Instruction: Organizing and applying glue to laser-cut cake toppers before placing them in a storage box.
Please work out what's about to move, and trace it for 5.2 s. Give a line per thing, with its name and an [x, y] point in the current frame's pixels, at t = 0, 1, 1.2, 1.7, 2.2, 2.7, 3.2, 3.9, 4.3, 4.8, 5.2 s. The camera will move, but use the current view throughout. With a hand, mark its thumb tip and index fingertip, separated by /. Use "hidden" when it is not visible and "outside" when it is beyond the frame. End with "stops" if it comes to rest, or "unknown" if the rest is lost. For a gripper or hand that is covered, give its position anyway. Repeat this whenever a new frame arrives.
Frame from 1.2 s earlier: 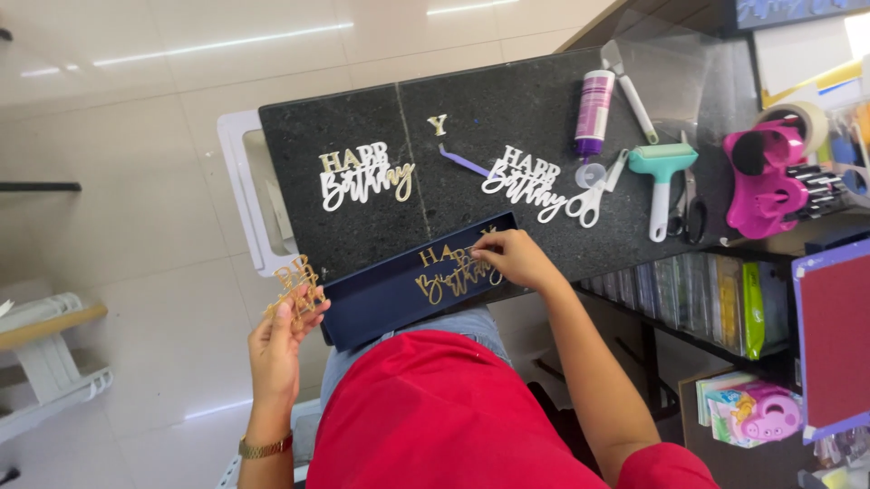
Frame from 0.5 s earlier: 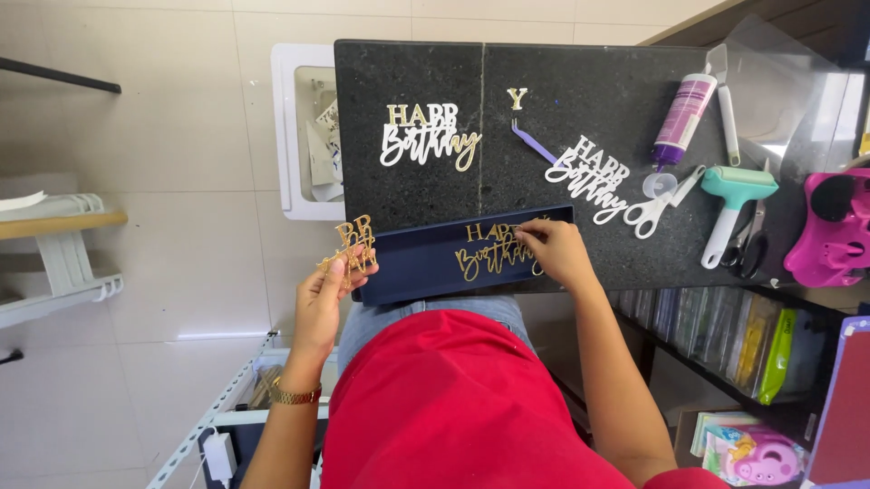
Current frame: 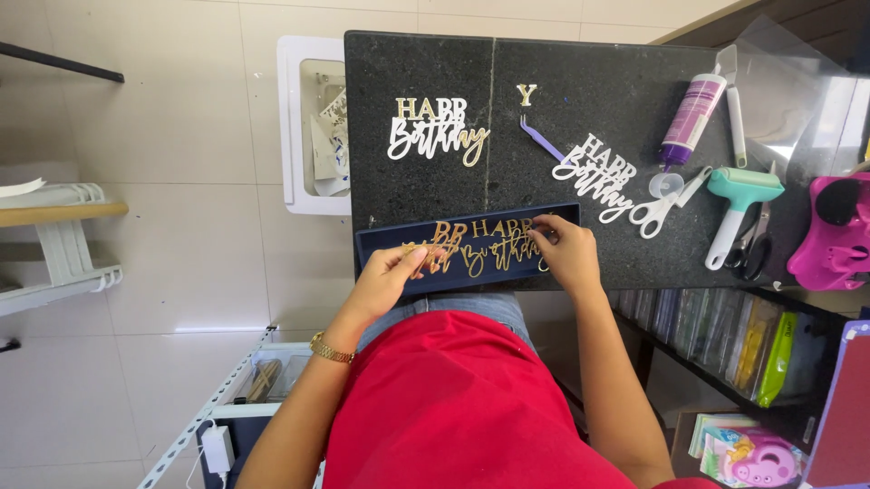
gold laser-cut lettering piece: [435, 249] [434, 204] [445, 150] [437, 143] [433, 136] [434, 132] [434, 127] stops
left hand: [425, 251]/[441, 256] [423, 221]/[421, 207] [378, 168]/[367, 139] [391, 129]/[390, 110] [389, 129]/[396, 118] [392, 132]/[404, 116] [394, 136]/[406, 115] [407, 138]/[412, 114] [428, 134]/[433, 92] [431, 138]/[435, 93] [433, 142]/[439, 97]
right hand: [532, 235]/[534, 222] [444, 197]/[444, 196] [448, 147]/[451, 149] [446, 128]/[452, 128] [449, 125]/[453, 126] [447, 123]/[453, 122] [452, 122]/[453, 107] [441, 131]/[442, 102] [441, 132]/[443, 100] [447, 134]/[450, 102] [450, 132]/[448, 103]

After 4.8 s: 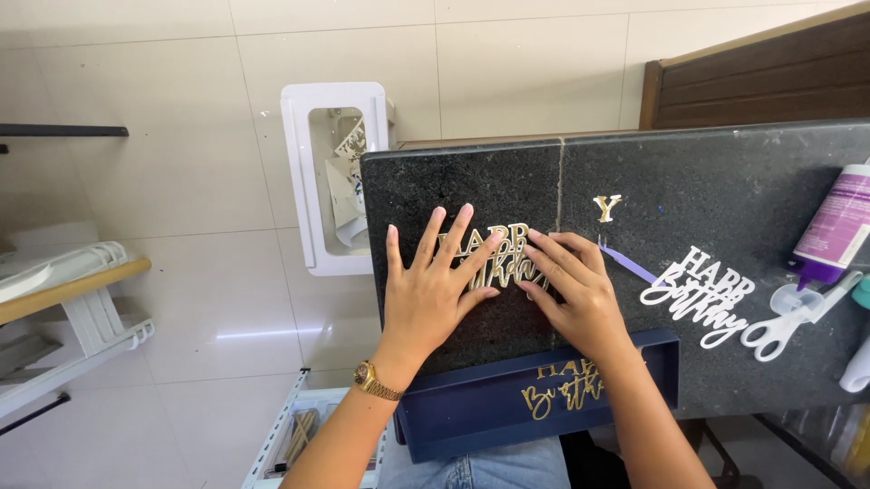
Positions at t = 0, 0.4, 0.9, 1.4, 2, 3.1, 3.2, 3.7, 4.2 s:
left hand: [499, 290]/[503, 235] [502, 294]/[508, 239] [503, 304]/[499, 240] [513, 439]/[516, 422] [523, 418]/[531, 404] [533, 469]/[522, 466] [519, 487]/[496, 488] [376, 463]/[365, 429] outside/[311, 486]
right hand: [519, 280]/[523, 245] [523, 279]/[521, 247] [535, 281]/[534, 256] [662, 400]/[667, 390] [633, 382]/[656, 371] [673, 397]/[676, 395] [687, 404]/[687, 402] [694, 418]/[706, 397] [752, 430]/[754, 422]

